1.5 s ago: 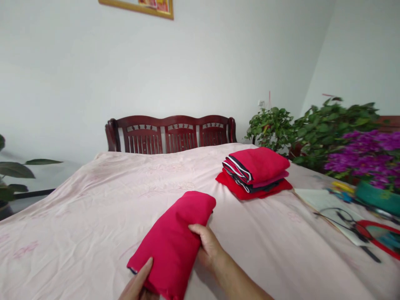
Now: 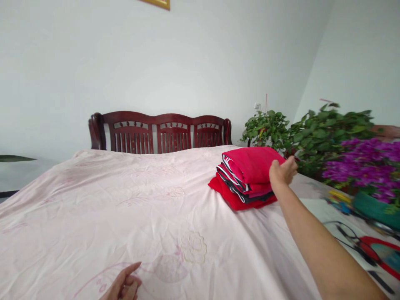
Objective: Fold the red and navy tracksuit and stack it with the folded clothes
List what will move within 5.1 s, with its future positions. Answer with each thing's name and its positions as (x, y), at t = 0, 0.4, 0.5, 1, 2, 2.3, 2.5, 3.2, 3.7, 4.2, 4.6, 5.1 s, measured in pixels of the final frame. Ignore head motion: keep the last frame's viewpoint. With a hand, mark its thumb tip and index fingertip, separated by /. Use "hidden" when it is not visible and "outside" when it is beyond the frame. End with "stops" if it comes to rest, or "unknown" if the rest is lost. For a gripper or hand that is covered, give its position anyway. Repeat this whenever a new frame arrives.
red and navy tracksuit jacket: (256, 164) (257, 166) (255, 163) (257, 165) (257, 165) (257, 165) (257, 165) (257, 165) (257, 165) (255, 156) (253, 146) (166, 283)
right hand: (273, 158)/(285, 152) (233, 161)/(236, 155) (230, 163)/(233, 157) (236, 165)/(232, 158) (205, 230)/(201, 221) (208, 227)/(207, 219) (214, 226)/(216, 217) (236, 221)/(236, 214) unknown

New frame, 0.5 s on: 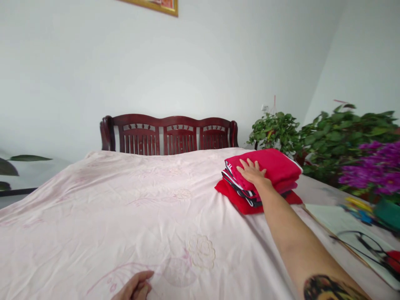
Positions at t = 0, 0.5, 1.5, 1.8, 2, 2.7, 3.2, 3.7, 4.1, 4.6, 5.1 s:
red and navy tracksuit jacket: (265, 167) (268, 170) (268, 170) (268, 170) (268, 170) (268, 170) (268, 170) (266, 160) (265, 150) (177, 289) (181, 286)
right hand: (238, 166)/(242, 160) (246, 169)/(242, 161) (214, 235)/(209, 226) (217, 233)/(215, 224) (223, 232)/(225, 222) (246, 228)/(246, 220) unknown

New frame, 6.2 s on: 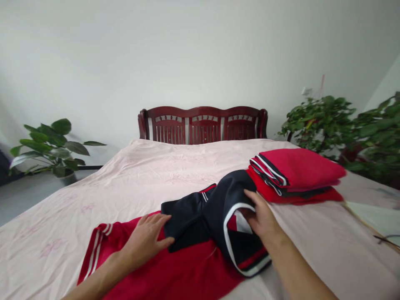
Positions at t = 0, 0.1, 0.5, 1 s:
red and navy tracksuit jacket: (188, 246) (189, 245) (187, 237) (187, 238)
left hand: (167, 237)/(171, 220) (173, 243)/(179, 226) (137, 186)/(140, 182) (176, 211)/(178, 198)
right hand: (241, 192)/(240, 189) (254, 185)/(254, 183) (299, 200)/(300, 198) (236, 212)/(238, 207)

